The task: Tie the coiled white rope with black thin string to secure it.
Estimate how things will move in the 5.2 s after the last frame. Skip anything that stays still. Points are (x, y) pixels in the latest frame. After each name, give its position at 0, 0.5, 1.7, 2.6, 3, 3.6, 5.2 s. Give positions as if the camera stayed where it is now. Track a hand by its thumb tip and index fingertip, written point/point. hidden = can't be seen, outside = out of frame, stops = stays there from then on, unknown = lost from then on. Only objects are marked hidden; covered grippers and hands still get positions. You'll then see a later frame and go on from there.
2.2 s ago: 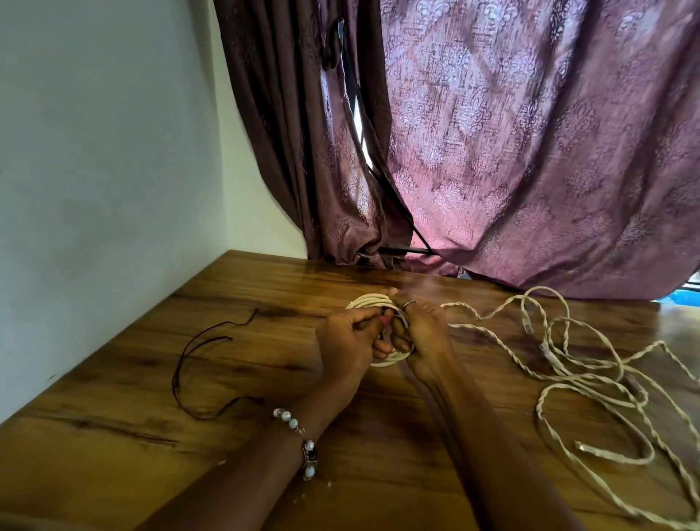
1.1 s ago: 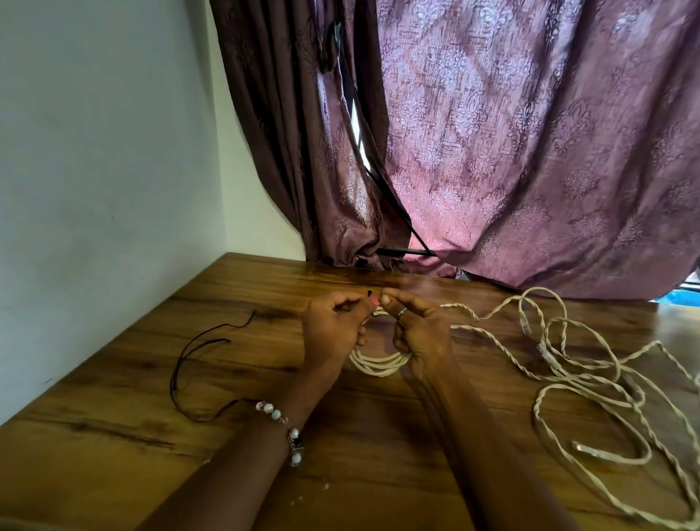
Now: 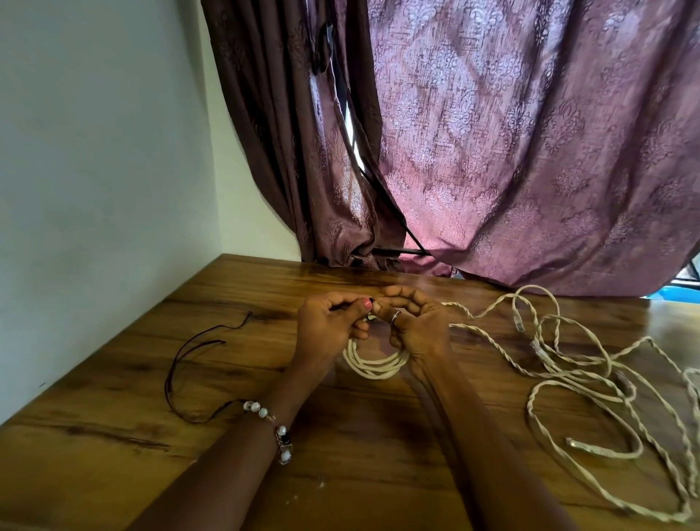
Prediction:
coiled white rope: (375, 346) (374, 347) (370, 348) (366, 356) (362, 361) (378, 350) (380, 348)
thin black string: (372, 303) (369, 304) (368, 307) (358, 316) (348, 306) (381, 299) (391, 306)
left hand: (366, 301)/(368, 298) (363, 302)/(367, 297) (362, 304)/(362, 297) (349, 300)/(352, 298) (331, 292)/(338, 295) (381, 312)/(386, 303) (380, 303)/(384, 296)
right hand: (375, 306)/(384, 295) (373, 307)/(380, 294) (374, 306)/(378, 292) (362, 311)/(356, 310) (350, 313)/(348, 316) (384, 306)/(376, 305) (395, 291)/(389, 292)

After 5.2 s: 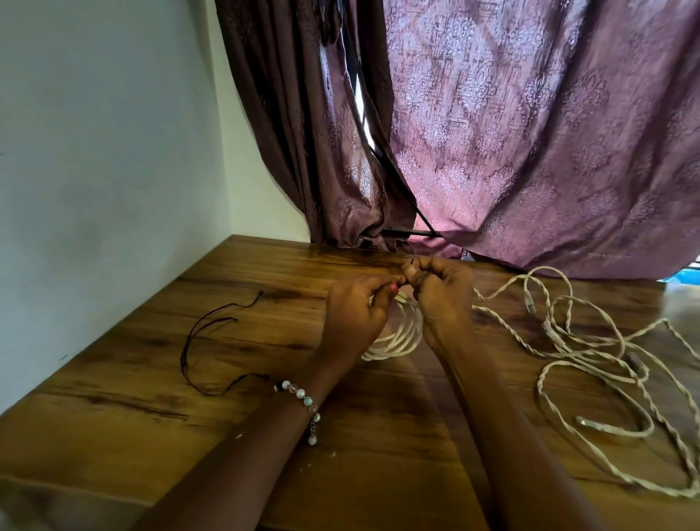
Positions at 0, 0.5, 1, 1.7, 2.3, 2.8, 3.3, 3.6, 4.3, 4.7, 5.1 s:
coiled white rope: (392, 326) (398, 329) (393, 329) (391, 333) (377, 318) (368, 330) (372, 332) (372, 331) (391, 303) stops
thin black string: (402, 285) (413, 291) (403, 301) (402, 302) (378, 282) (370, 291) (372, 293) (376, 295) (373, 288) stops
left hand: (392, 282)/(396, 275) (409, 295)/(406, 283) (404, 306)/(404, 282) (402, 301)/(405, 287) (379, 287)/(383, 277) (364, 297)/(370, 292) (368, 293)/(376, 294) (371, 283)/(374, 299) (373, 296)/(377, 285) (372, 293)/(377, 282) (371, 290)/(376, 280)
right hand: (407, 270)/(401, 271) (427, 282)/(418, 280) (414, 295)/(410, 292) (404, 315)/(388, 305) (409, 274)/(404, 271) (371, 310)/(373, 297) (374, 305)/(372, 294) (382, 309)/(378, 304) (389, 299)/(383, 287) (388, 293)/(385, 281) (387, 294)/(387, 275)

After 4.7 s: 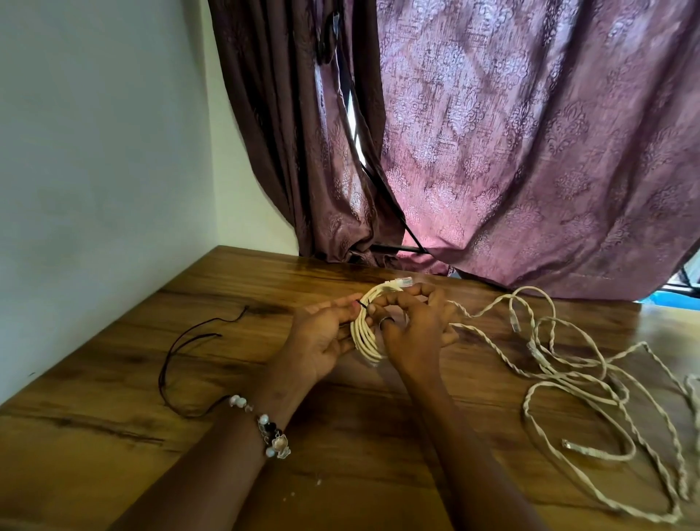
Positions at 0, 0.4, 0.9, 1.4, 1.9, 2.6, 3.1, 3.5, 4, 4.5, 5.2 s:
coiled white rope: (378, 323) (378, 318) (378, 330) (376, 348) (378, 357) (384, 361) (383, 358) (383, 359) (387, 368) (387, 364) (389, 357)
thin black string: (362, 304) (364, 304) (366, 307) (370, 315) (372, 322) (380, 325) (375, 322) (377, 323) (382, 327) (379, 324) (379, 320)
left hand: (361, 311)/(366, 300) (359, 307)/(365, 298) (362, 308)/(367, 303) (365, 312)/(371, 314) (365, 320)/(373, 319) (373, 322)/(380, 318) (371, 318)/(377, 318) (373, 320)/(379, 318) (377, 328)/(386, 323) (376, 325)/(382, 322) (373, 322)/(377, 321)
right hand: (377, 311)/(374, 299) (376, 312)/(376, 294) (380, 308)/(371, 296) (382, 315)/(373, 309) (378, 329)/(385, 309) (386, 332)/(389, 318) stops

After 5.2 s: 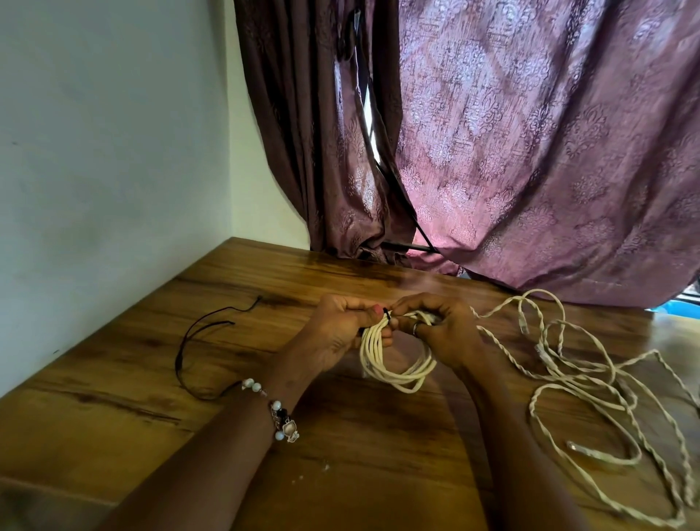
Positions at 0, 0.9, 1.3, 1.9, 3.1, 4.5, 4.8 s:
coiled white rope: (397, 351) (398, 362) (400, 365) (397, 343) (392, 344) (400, 338) (401, 336)
thin black string: (388, 314) (394, 323) (397, 325) (388, 305) (385, 311) (386, 313) (387, 307)
left hand: (383, 316)/(386, 316) (391, 324)/(396, 321) (393, 327)/(399, 321) (383, 307)/(392, 304) stops
right hand: (393, 326)/(395, 315) (399, 337)/(406, 315) (403, 340)/(405, 320) (393, 315)/(392, 301) (386, 324)/(386, 315) (392, 318)/(401, 297) (394, 315)/(399, 292)

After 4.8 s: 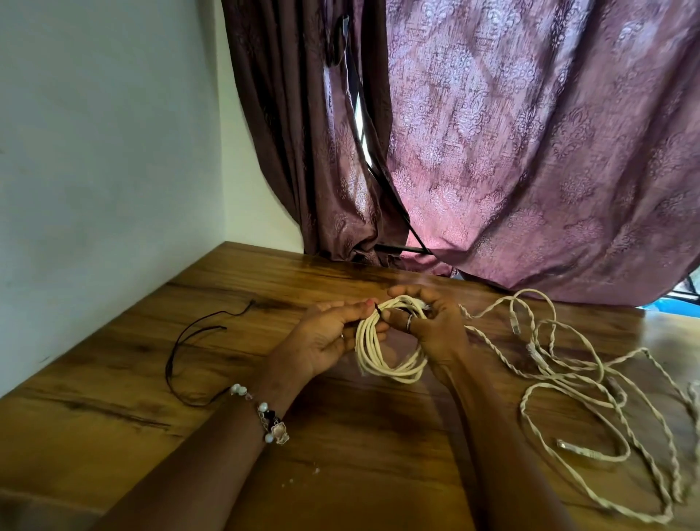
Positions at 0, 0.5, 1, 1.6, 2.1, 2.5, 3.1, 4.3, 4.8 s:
left hand: (375, 310)/(381, 311) (377, 319)/(383, 315) (377, 319)/(380, 318) (373, 315)/(376, 316) (363, 310)/(367, 307) stops
right hand: (385, 318)/(389, 295) (389, 322)/(390, 303) (383, 324)/(391, 304) (391, 307)/(402, 279) (376, 319)/(372, 314) (380, 316)/(380, 319) (381, 316)/(380, 320) (385, 312)/(388, 298) (381, 309)/(374, 298)

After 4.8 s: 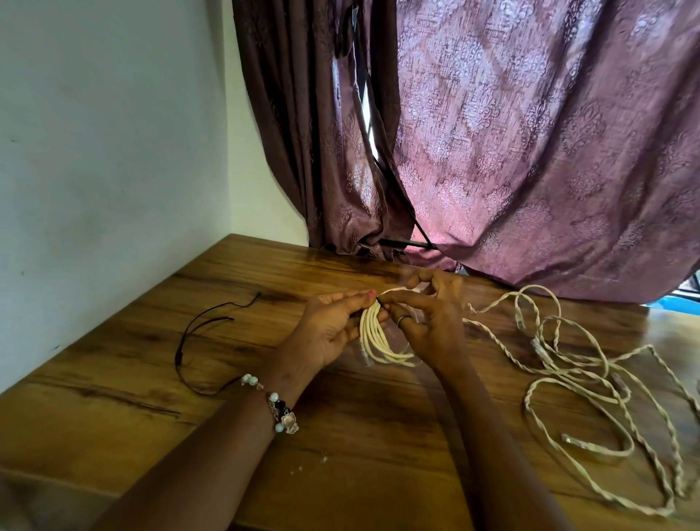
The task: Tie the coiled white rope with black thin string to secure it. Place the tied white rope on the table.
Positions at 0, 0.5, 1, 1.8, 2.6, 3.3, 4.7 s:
coiled white rope: (387, 327) (387, 331) (390, 331) (389, 342) (390, 342) (508, 360) outside
thin black string: (380, 301) (382, 301) (383, 303) (387, 309) (386, 309) (493, 319) hidden
left hand: (378, 300)/(379, 301) (380, 299)/(380, 302) (379, 303)/(383, 301) (390, 328)/(386, 302) (385, 318)/(383, 302) (488, 314)/(490, 314) outside
right hand: (388, 302)/(382, 292) (390, 303)/(384, 296) (398, 314)/(388, 294) (395, 306)/(385, 293) (397, 314)/(393, 280) (547, 340)/(537, 338) outside

